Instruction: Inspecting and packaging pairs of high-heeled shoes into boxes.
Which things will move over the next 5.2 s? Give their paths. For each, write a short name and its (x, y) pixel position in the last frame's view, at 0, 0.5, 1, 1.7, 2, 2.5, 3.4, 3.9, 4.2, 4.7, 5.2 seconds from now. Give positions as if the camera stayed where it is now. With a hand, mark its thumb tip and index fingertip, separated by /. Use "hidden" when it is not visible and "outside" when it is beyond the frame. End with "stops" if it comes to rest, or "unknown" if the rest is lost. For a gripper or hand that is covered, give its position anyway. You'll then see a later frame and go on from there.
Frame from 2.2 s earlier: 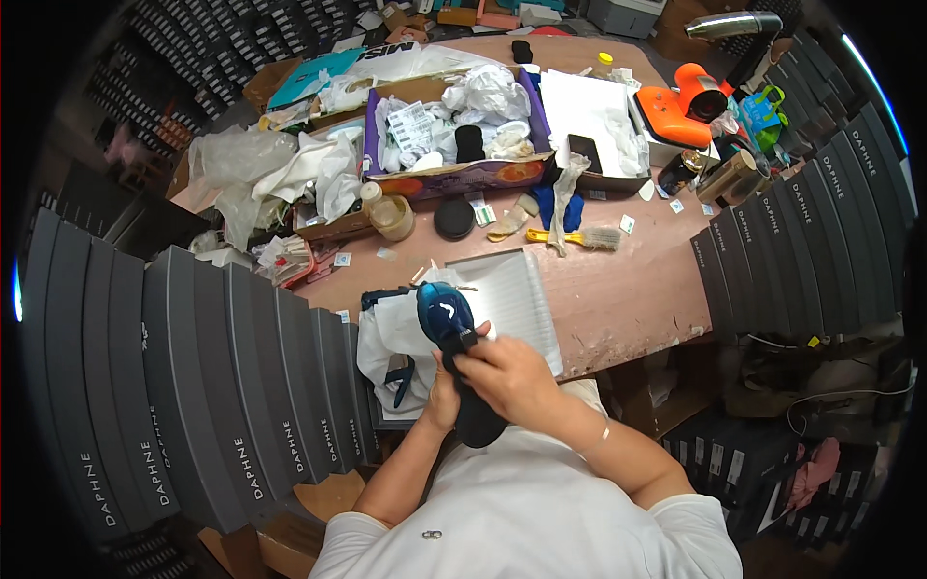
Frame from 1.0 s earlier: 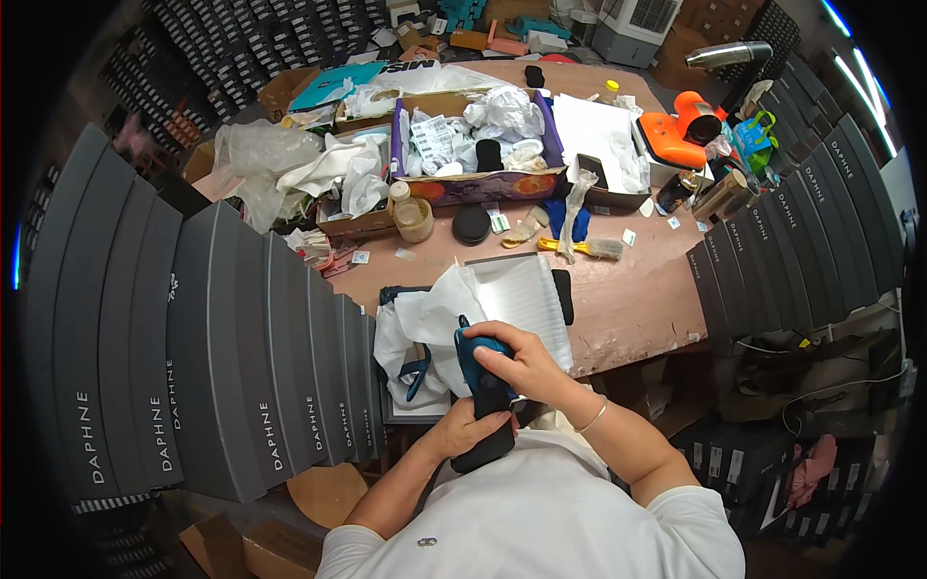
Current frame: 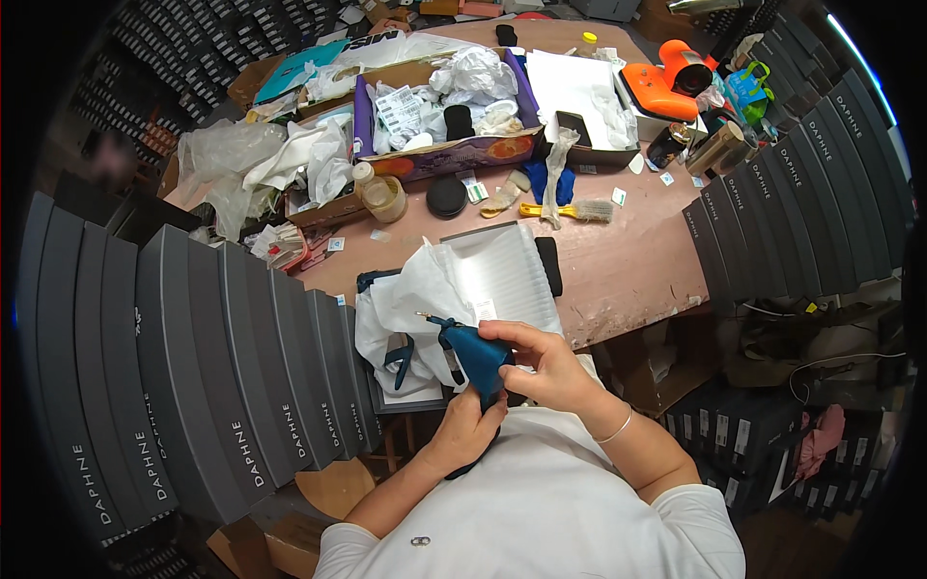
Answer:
teal high-heeled sandal: (478, 379) (479, 383) (448, 383) (479, 359) (481, 354) (455, 358) (428, 334) (429, 339) (437, 343) (448, 342) (496, 384)
left hand: (502, 400)/(501, 389) (498, 407)/(502, 395) (457, 401)/(487, 365) (477, 393)/(475, 367) (481, 389)/(481, 366) (478, 383)/(484, 355) (434, 338)/(448, 324) (436, 340)/(453, 328) (423, 319)/(437, 298) (453, 343)/(450, 320) (486, 387)/(491, 372)
right hand: (506, 369)/(483, 334) (520, 335)/(504, 325) (513, 328)/(506, 303) (502, 367)/(494, 317) (488, 357)/(487, 318) (516, 318)/(504, 329) (466, 399)/(458, 370) (449, 414)/(469, 392) (508, 378)/(485, 365) (496, 394)/(483, 357) (550, 431)/(513, 384)

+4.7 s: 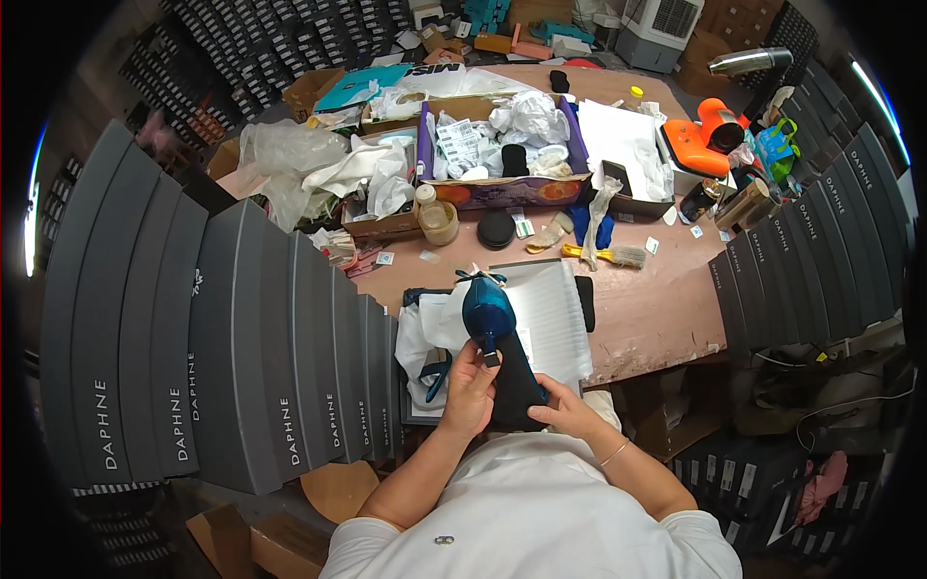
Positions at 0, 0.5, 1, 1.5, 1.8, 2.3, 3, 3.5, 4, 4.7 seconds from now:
teal high-heeled sandal: (501, 352) (537, 397) (622, 319) (613, 349) (542, 378) (553, 395) (626, 328) (657, 324) stops
teal high-heeled sandal: (433, 368) (433, 368) (433, 368) (433, 368) (433, 368) (433, 368) (433, 368) (461, 322) (565, 368) (547, 379)
white fabric shoe bag: (443, 316) (443, 316) (542, 278) (492, 279) (491, 315) (499, 326) (631, 321) (657, 323) stops
white fabric shoe bag: (413, 355) (413, 355) (413, 355) (413, 355) (413, 355) (413, 355) (413, 355) (413, 355) (442, 364) (466, 293)
left hand: (500, 357)/(499, 336) (524, 401)/(530, 388) (515, 244)/(516, 250) (482, 302)/(479, 289) (467, 356)/(487, 320) (497, 392)/(532, 354) (600, 411)/(619, 373) (459, 365)/(455, 341) (434, 318)/(409, 306) (469, 332)/(459, 335)
right hand: (530, 410)/(521, 376) (575, 449)/(543, 406) (652, 394)/(597, 351) (648, 438)/(591, 391) (582, 439)/(542, 389) (596, 434)/(548, 396) (620, 334)/(615, 325) (586, 348)/(580, 308) (613, 386)/(583, 373) (615, 386)/(571, 379)

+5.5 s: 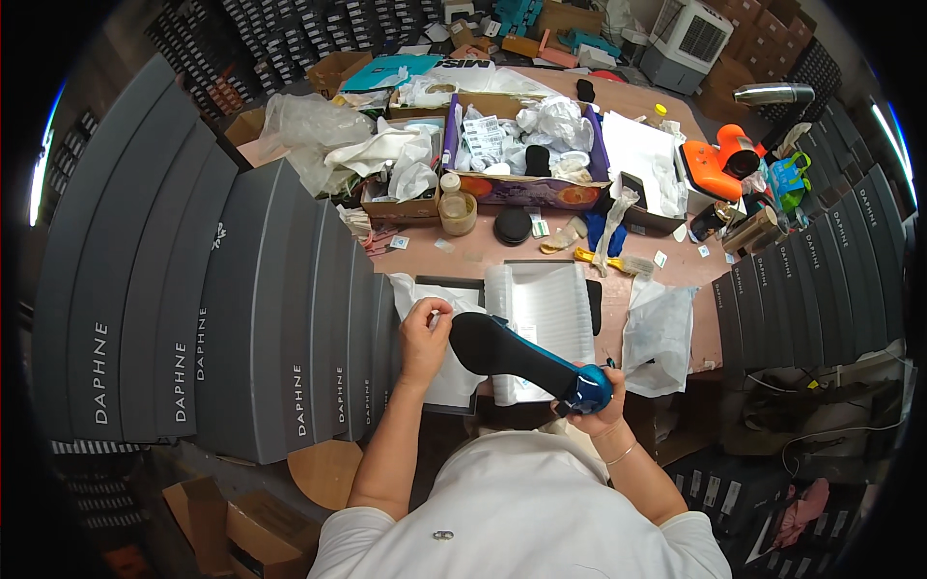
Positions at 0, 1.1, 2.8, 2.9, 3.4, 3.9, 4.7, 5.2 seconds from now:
teal high-heeled sandal: (658, 337) (658, 337) (658, 337) (658, 337) (681, 337) (504, 350) (527, 328) (514, 319)
teal high-heeled sandal: (530, 362) (536, 310) (538, 327) (535, 336) (552, 350) hidden hidden hidden
white fabric shoe bag: (658, 336) (658, 336) (658, 336) (658, 336) (680, 339) (504, 353) (527, 331) (515, 319)
white fabric shoe bag: (442, 336) (532, 302) (538, 333) (536, 342) (567, 345) stops
white foam sheet: (542, 318) (542, 318) (542, 318) (542, 318) (542, 318) (542, 318) (562, 323) (561, 306)
left hand: (446, 312)/(446, 310) (545, 394)/(558, 379) (531, 375)/(525, 356) (534, 371)/(523, 347) (575, 312)/(578, 315) (500, 375)/(504, 341) (547, 337)/(518, 323) (529, 346)/(519, 321)
right hand: (610, 364)/(568, 363) (526, 353)/(527, 327) (637, 368)/(657, 335) (665, 382)/(691, 342) (701, 325)/(697, 301) (545, 438)/(534, 422) (553, 369)/(557, 351) (551, 372)/(554, 366)

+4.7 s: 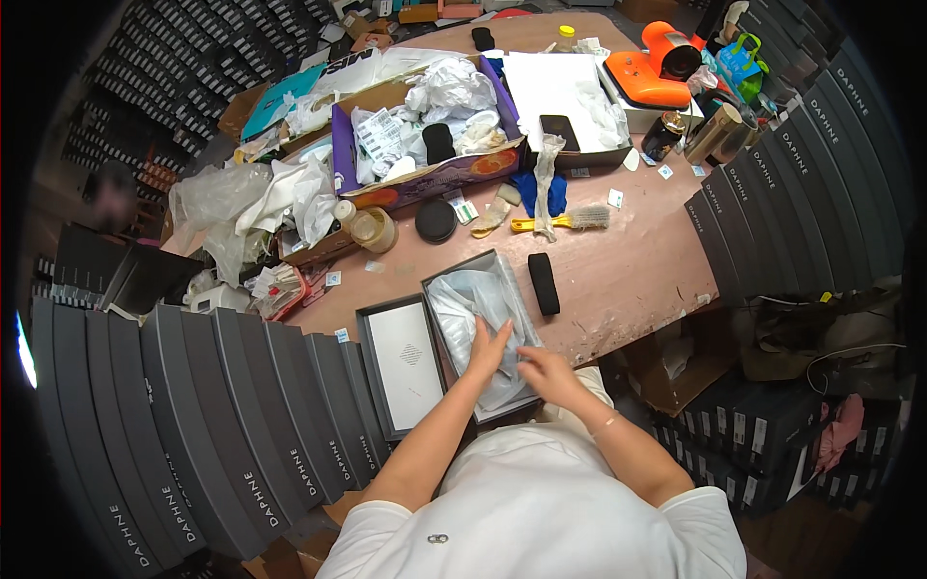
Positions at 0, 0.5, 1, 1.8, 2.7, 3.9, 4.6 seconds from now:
gray DAPHNE shoebox lid: (404, 365) (404, 365) (405, 364) (488, 338) hidden hidden hidden
white foam sheet: (513, 316) (500, 307) (468, 337) (429, 317) hidden hidden hidden
gray DAPHNE shoebox lid: (70, 434) (70, 434) (70, 434) (70, 434) (70, 434) (70, 434) (85, 447)
gray shoebox base: (104, 431) (104, 431) (104, 431) (104, 431) (104, 431) (104, 431) (135, 453)
left hand: (509, 326)/(479, 315) (497, 335)/(480, 312) (453, 394)/(440, 378) (461, 377)/(444, 358) (894, 273)/(882, 200) (204, 539)/(184, 530) unknown
right hand: (520, 363)/(523, 339) (514, 373)/(516, 366) (475, 370)/(468, 333) (522, 328)/(524, 323) unknown

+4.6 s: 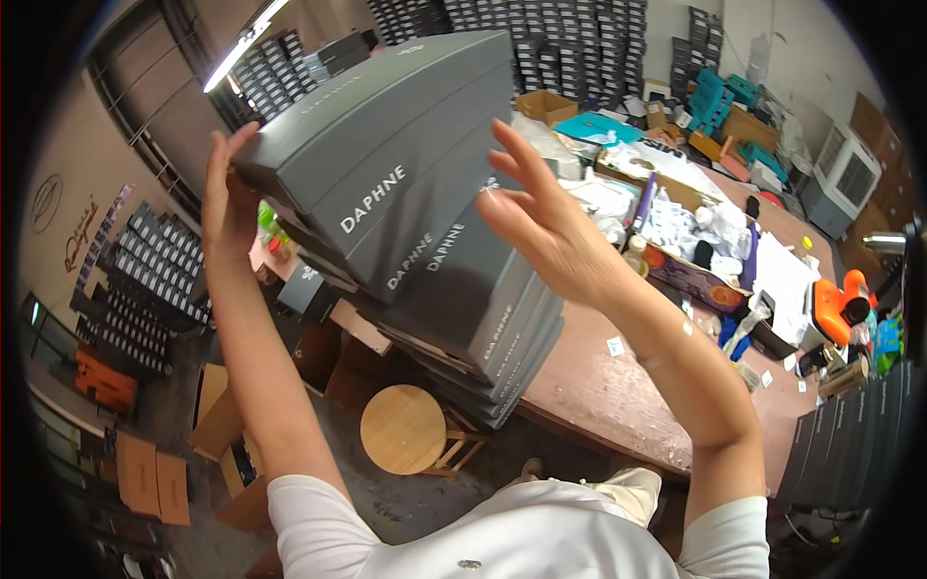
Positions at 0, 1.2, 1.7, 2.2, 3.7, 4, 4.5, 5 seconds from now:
gray DAPHNE shoebox lid: (369, 130) (664, 361) (649, 343) stops
gray shoebox base: (380, 195) (651, 403) stops
white foam sheet: hidden hidden (648, 384) (699, 409) (597, 349) (605, 348) (605, 348) (642, 343)
sandal in a white bag: hidden hidden (648, 389) (642, 383) (754, 415) stops
teal high-heeled sandal: hidden hidden hidden hidden (647, 389) (647, 389) (647, 389) (665, 401)
white fabric shoe bag: hidden hidden hidden hidden (647, 390) (647, 390) (647, 390) (655, 413)
white printed paper label: hidden hidden hidden hidden (671, 392) (671, 392) (647, 405) (659, 418)
left hand: (221, 146)/(246, 133) (612, 361)/(598, 337) (629, 412)/(631, 392) (645, 473)/(663, 460) (611, 391)/(615, 376) (626, 430)/(636, 423) (624, 427)/(633, 423) (651, 407)/(655, 407)
right hand: (485, 195)/(502, 128) (668, 385)/(664, 383) (660, 408)/(665, 394) (650, 387)/(662, 363) (621, 427)/(634, 420) (640, 436)/(666, 427) (641, 411)/(653, 408) (712, 419)/(715, 419)

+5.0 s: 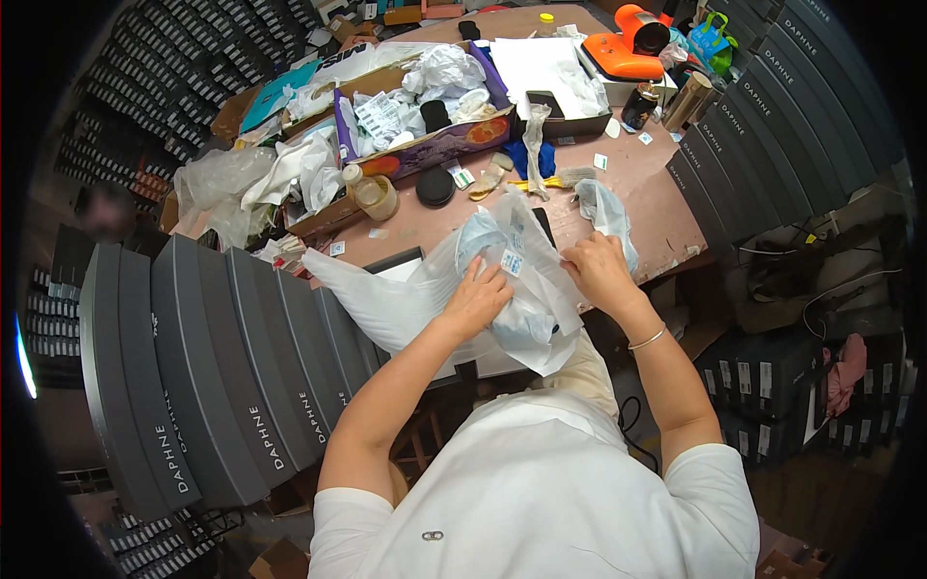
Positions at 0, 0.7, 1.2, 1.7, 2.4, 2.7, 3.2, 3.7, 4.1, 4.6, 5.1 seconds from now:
gray shoebox base: (500, 307) (500, 307) (500, 307) (500, 307) (500, 307) (500, 307) (477, 276) (461, 264) stops
white foam sheet: (398, 301) (507, 245) (526, 267) (513, 263) (481, 259) (477, 247) (461, 251) (432, 243) stops
teal high-heeled sandal: (503, 289) (492, 279) (492, 279) (492, 279) (492, 279) (492, 279) (492, 279) (467, 268) (442, 304) (432, 316) (499, 323)
white fabric shoe bag: (510, 297) (511, 308) (511, 308) (511, 308) (511, 308) (511, 308) (511, 308) (485, 280) (460, 300) (447, 311) (425, 307)
white printed paper label: (519, 297) (551, 299) (556, 299) (565, 301) (443, 221) stops
left hand: (499, 300)/(503, 296) (493, 326)/(498, 292) (481, 333)/(457, 305) (481, 329)/(460, 303) (486, 336)/(463, 313) (465, 312)/(463, 314) (461, 302)/(449, 296) (440, 306)/(414, 291) (388, 306)/(400, 289) (368, 303)/(389, 281) (346, 293)/(356, 275)
right hand: (565, 264)/(568, 261) (603, 249)/(606, 248) (577, 333)/(579, 328) (562, 336)/(561, 324) (538, 272)/(541, 240) (550, 275)/(566, 234) (519, 252)/(513, 261) (494, 302)/(493, 282) (479, 327)/(456, 311) (499, 337)/(488, 307) (565, 341)/(573, 324)

